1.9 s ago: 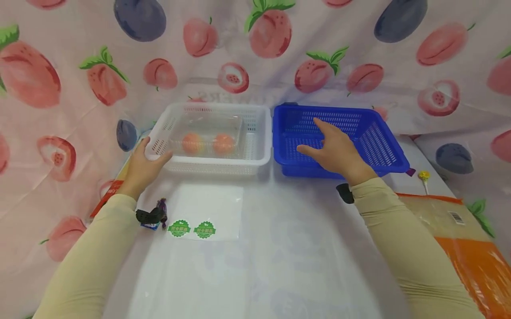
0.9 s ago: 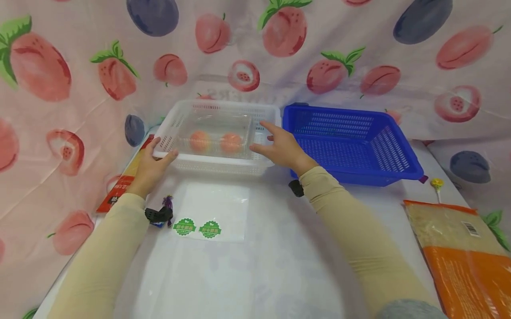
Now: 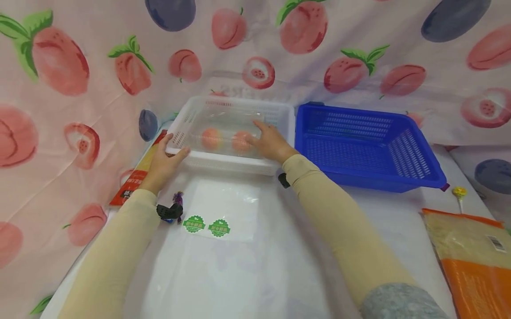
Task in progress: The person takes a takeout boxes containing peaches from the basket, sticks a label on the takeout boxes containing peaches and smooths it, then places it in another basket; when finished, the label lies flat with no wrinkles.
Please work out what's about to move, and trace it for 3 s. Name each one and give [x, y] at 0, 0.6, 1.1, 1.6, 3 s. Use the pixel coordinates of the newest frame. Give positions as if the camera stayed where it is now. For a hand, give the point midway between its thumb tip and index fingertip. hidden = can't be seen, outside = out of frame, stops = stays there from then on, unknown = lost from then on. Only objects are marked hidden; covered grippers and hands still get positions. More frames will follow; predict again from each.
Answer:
clear plastic takeout box with two peaches: [228, 130] [227, 130] [227, 129] [226, 128] [250, 103]
right hand: [250, 129] [250, 130] [249, 132] [249, 129] [283, 111]

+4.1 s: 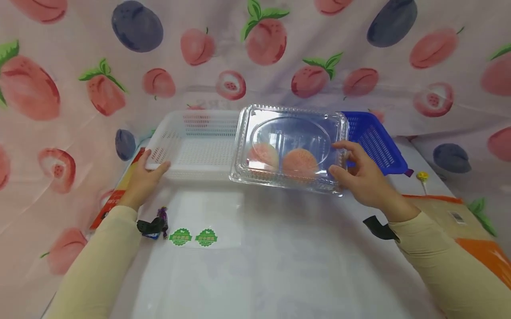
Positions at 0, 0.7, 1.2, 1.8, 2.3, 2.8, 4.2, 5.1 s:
clear plastic takeout box with two peaches: [291, 149] [318, 184] [316, 210] [314, 214] [314, 205] [316, 203] stops
right hand: [332, 158] [364, 190] [360, 210] [352, 211] [350, 204] [352, 202] [359, 199] [311, 203]

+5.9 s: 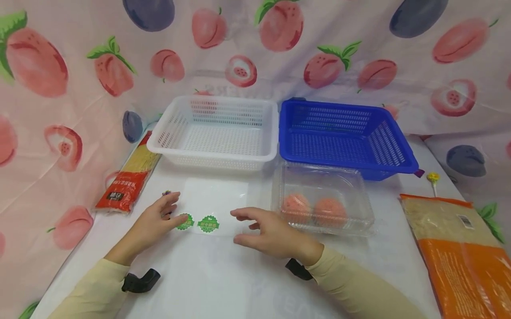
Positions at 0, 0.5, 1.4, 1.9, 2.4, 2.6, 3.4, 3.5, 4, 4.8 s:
round green label sticker: [208, 223] [208, 223] [208, 223] [211, 221] [215, 213] [217, 213] [225, 211] stops
left hand: [187, 205] [188, 209] [191, 207] [198, 215] [198, 207] [200, 207] [205, 207] stops
right hand: [234, 225] [225, 230] [228, 233] [226, 228] [225, 216] stops

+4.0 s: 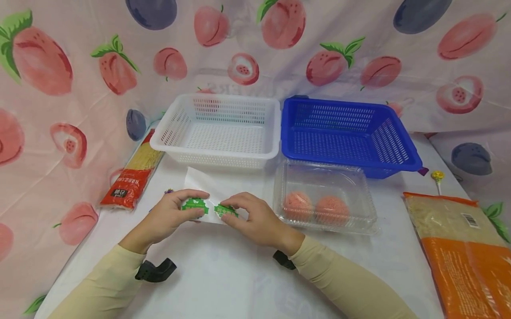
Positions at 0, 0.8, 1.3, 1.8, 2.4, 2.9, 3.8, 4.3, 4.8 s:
white sticker backing sheet: [216, 195] [216, 194] [217, 196] [221, 207] [224, 209] [224, 204] [225, 200] stops
round green label sticker: [226, 211] [229, 209] [231, 207] [242, 194] [269, 184] [306, 178] [324, 183] stops
right hand: [224, 211] [224, 210] [227, 207] [239, 195] [268, 187] [304, 183] [321, 184] [320, 185] [324, 183]

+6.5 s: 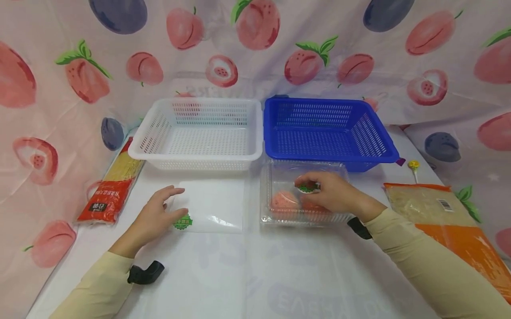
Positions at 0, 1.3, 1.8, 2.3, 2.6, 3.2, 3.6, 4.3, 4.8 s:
left hand: [188, 200] [259, 197] [270, 191] [272, 190] stops
right hand: [299, 191] [316, 190] [339, 179] [348, 182] [335, 182] [306, 189] [303, 190] [309, 186] [343, 183]

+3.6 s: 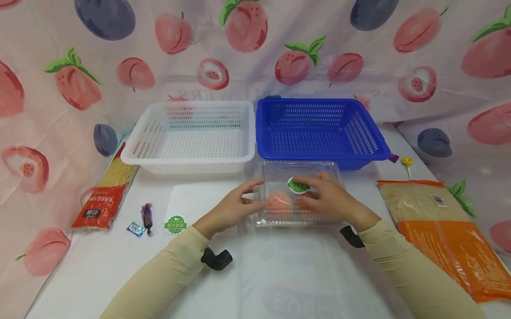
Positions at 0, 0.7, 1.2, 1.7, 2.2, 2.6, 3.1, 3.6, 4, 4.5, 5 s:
clear plastic takeout box with two peaches: [300, 192] [300, 192] [300, 192] [301, 193] [305, 197] [313, 179] [323, 130] [329, 114] [329, 114] [329, 122] [321, 129]
round green label sticker: [299, 185] [299, 185] [299, 185] [299, 185] [302, 188] [310, 169] [323, 120] [328, 104] [329, 106] [326, 115] [316, 123]
left hand: [266, 192] [266, 192] [267, 192] [267, 192] [264, 196] [268, 178] [279, 132] [269, 150] [269, 157] [272, 148] [274, 147]
right hand: [296, 190] [300, 186] [334, 181] [340, 189] [347, 194] [361, 174] [375, 128] [376, 111] [372, 111] [367, 116] [357, 120]

